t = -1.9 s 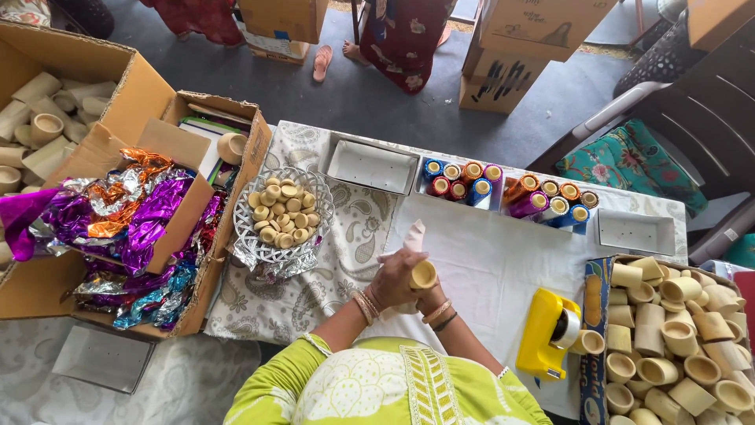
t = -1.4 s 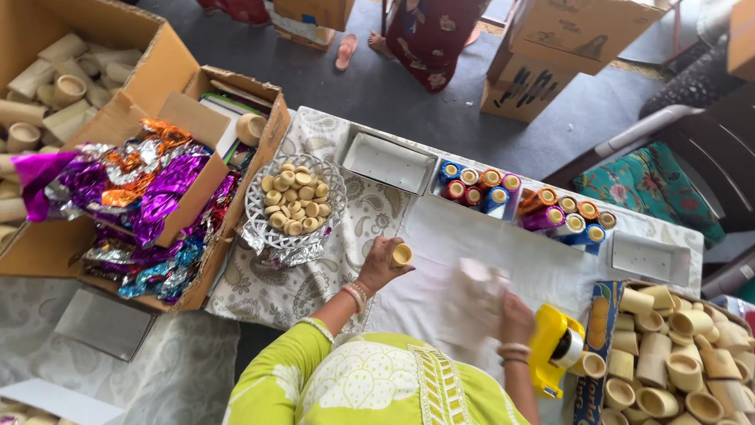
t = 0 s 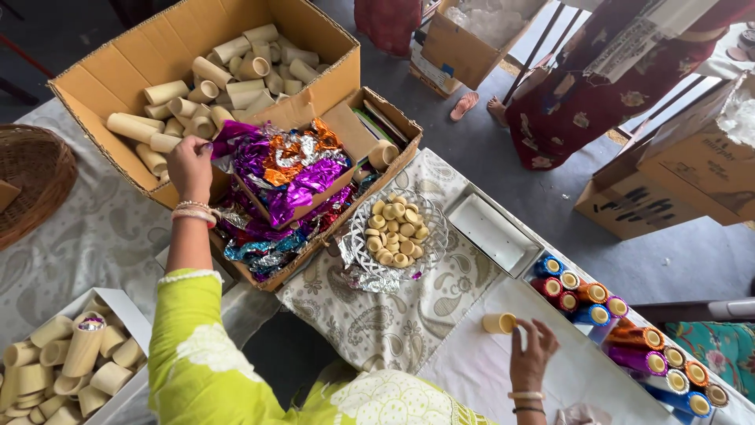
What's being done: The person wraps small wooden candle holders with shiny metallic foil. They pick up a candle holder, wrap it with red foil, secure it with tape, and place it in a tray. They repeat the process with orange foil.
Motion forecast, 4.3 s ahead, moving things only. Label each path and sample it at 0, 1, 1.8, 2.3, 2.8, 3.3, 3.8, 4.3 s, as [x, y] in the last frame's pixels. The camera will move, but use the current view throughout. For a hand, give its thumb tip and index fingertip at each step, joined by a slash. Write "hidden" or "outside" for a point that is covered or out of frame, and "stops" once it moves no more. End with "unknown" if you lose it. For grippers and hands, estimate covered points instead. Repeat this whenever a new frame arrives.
orange foil sheet: [295, 153] [295, 153] [288, 145] [297, 144] [296, 150] [299, 146] [298, 157] [321, 168]
crumpled purple foil: [239, 145] [217, 133] [217, 133] [229, 132] [211, 125] stops
left hand: [210, 144]/[203, 147] [287, 193]/[284, 172] [257, 161]/[254, 149] [276, 175]/[276, 168] [288, 188]/[249, 147] [287, 193]/[269, 162] [283, 192]/[263, 170] [281, 186]/[264, 169]
right hand: [515, 330]/[520, 321] [302, 197]/[294, 174] [281, 172]/[269, 147] [283, 169]/[277, 141] [295, 163]/[301, 163] [309, 152]/[325, 125] [328, 153]/[334, 140] [347, 177]/[347, 158]

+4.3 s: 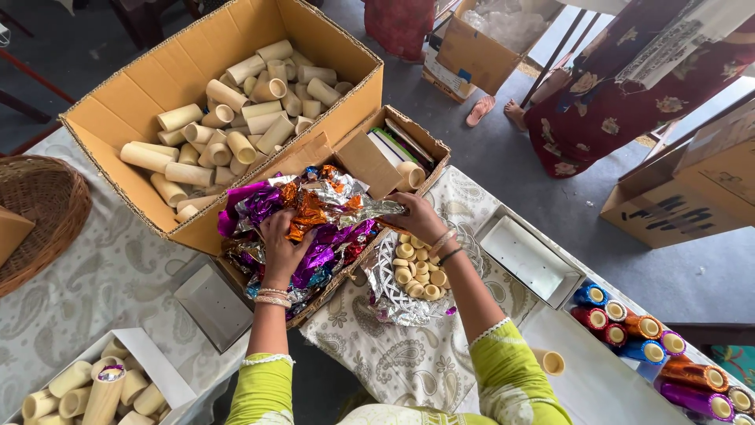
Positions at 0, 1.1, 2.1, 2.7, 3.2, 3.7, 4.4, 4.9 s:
orange foil sheet: [354, 207] [371, 213] [395, 245] [389, 221] [384, 200] [369, 242] [372, 243] [387, 240]
left hand: [315, 231]/[296, 213] [325, 216]/[315, 172] [333, 190]/[332, 189] [331, 200]/[330, 190] [333, 200]/[323, 189] [350, 211]/[335, 191] [342, 210]/[333, 197] [337, 208]/[336, 195]
right hand: [385, 219]/[384, 199] [371, 205]/[373, 204] [386, 224]/[389, 227] [392, 220]/[394, 215] [414, 200]/[410, 198] [374, 198]/[388, 188] [371, 200]/[373, 195] [392, 200]/[392, 187]

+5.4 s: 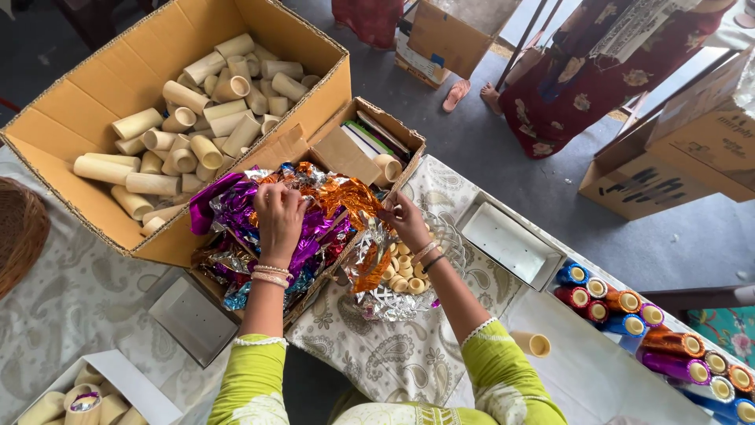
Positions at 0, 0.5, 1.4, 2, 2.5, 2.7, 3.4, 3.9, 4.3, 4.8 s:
orange foil sheet: [368, 230] [357, 232] [365, 234] [356, 237] [354, 249] [360, 247] [375, 214] [379, 173] [399, 171] [412, 170]
crumpled orange foil: [274, 207] [279, 207] [279, 207] [279, 207] [279, 207] [279, 207] [283, 205] [288, 210] stops
left hand: [307, 200]/[295, 196] [331, 204]/[333, 188] [339, 205]/[339, 199] [336, 202]/[336, 197] [344, 214]/[341, 208] [338, 213]/[339, 209] [353, 223]/[349, 215] [365, 230]/[359, 209] [352, 220]/[354, 215] [346, 211]/[339, 202]
right hand: [381, 213]/[386, 206] [359, 229]/[364, 216] [366, 220]/[369, 217] [356, 234]/[374, 211] [373, 227]/[380, 211] [375, 227]/[378, 213] [385, 218]/[384, 198] [383, 200]/[379, 199] [393, 196]/[388, 197] [420, 195]/[436, 175]

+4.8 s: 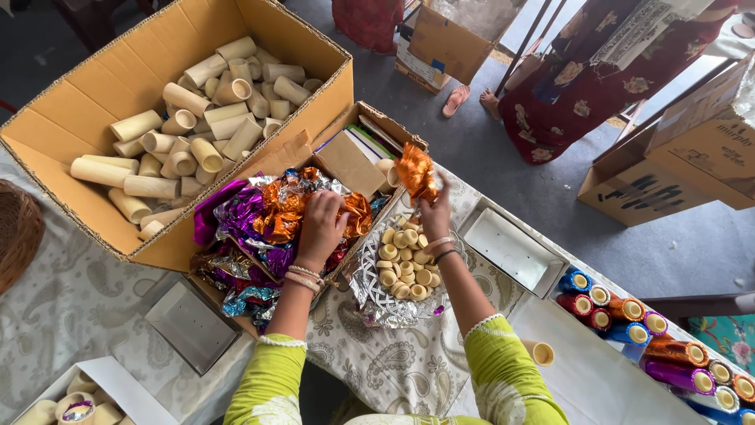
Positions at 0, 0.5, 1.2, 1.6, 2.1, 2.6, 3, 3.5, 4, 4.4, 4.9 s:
orange foil sheet: [415, 172] [364, 159] [390, 173] [445, 212] [481, 287] [523, 328] [521, 354] [520, 349] [521, 341] [536, 359] [551, 377]
crumpled orange foil: [295, 210] [297, 199] [315, 193] [306, 194] [299, 191] [299, 187] [302, 191] [298, 195] [314, 208] stops
left hand: [348, 213]/[342, 204] [332, 210]/[323, 203] [324, 193]/[323, 181] [353, 201]/[349, 196] [366, 204]/[341, 202] [350, 193]/[344, 186] [370, 204]/[348, 197] [363, 205]/[353, 201] [449, 301]/[457, 291] [519, 352]/[521, 336] [547, 365]/[546, 352]
right hand: [423, 198]/[440, 178] [362, 192]/[358, 184] [387, 209]/[379, 196] [443, 243]/[435, 229] [483, 319]/[475, 303] [532, 356]/[540, 331] [530, 384]/[538, 358] [530, 378]/[537, 351] [541, 380]/[550, 347] [566, 396]/[573, 374] [569, 403]/[580, 384]

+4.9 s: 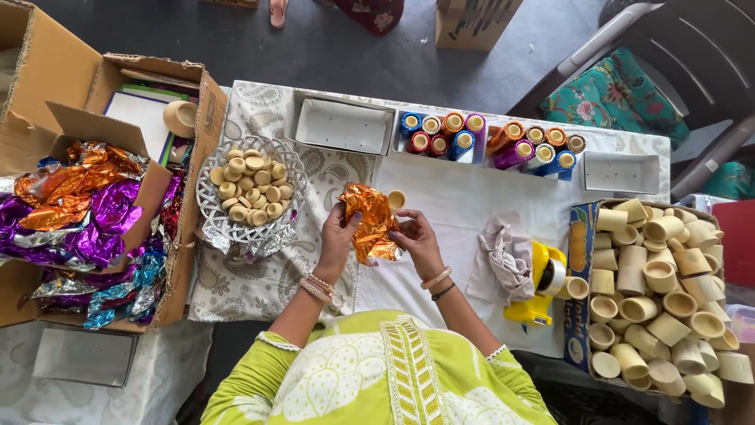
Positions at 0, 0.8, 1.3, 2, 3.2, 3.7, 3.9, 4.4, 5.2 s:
orange foil sheet: [370, 222] [390, 252] [388, 244] [398, 247] [403, 237] [399, 222] [407, 215] [403, 226] [405, 256]
left hand: [360, 214]/[359, 203] [382, 244]/[380, 209] [390, 236]/[388, 217] [376, 238]/[392, 213] [393, 239]/[392, 230] [363, 218]/[363, 214] [366, 208]/[373, 209] [375, 217]/[378, 211] [403, 233]/[405, 212]
right hand: [393, 234]/[399, 214] [425, 232]/[415, 217] [400, 243]/[402, 213] [420, 223]/[397, 225] [418, 245]/[409, 233] [437, 238]/[443, 232] [451, 218]/[447, 219] [443, 211]/[430, 215] [415, 234]/[417, 234]

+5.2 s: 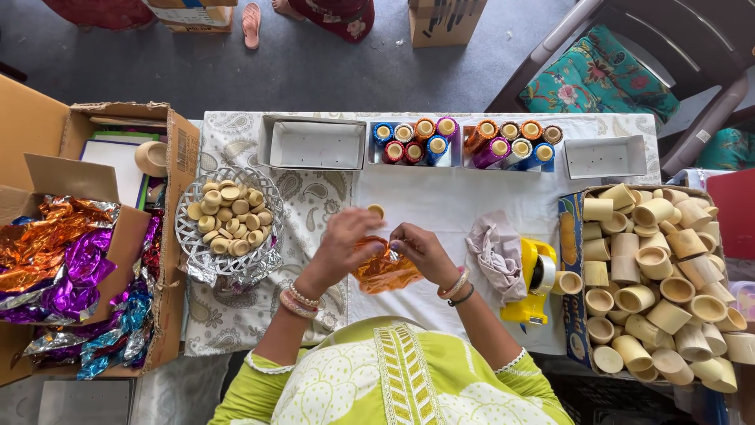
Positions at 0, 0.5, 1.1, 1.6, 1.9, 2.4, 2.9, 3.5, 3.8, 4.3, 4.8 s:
orange foil sheet: [386, 267] [387, 279] [380, 280] [386, 277] [394, 269] [376, 249] [376, 264] [384, 260] [377, 253] [388, 247] [389, 243]
left hand: [377, 245]/[377, 224] [381, 243]/[381, 230] [381, 249]/[377, 246] [382, 253]/[380, 248] [378, 250]/[378, 248] [374, 244]/[374, 249] [362, 227]/[365, 229] [394, 243]/[379, 213] [362, 207]/[368, 208] [339, 218]/[340, 238] [344, 235]/[336, 229]
right hand: [393, 244]/[395, 243] [399, 238]/[400, 243] [402, 237]/[400, 237] [397, 257]/[403, 250] [403, 253]/[401, 247] [391, 261]/[392, 255] [413, 237]/[418, 231] [406, 223]/[409, 212] [395, 243]/[392, 219] [428, 213]/[423, 219] [422, 208]/[428, 218]

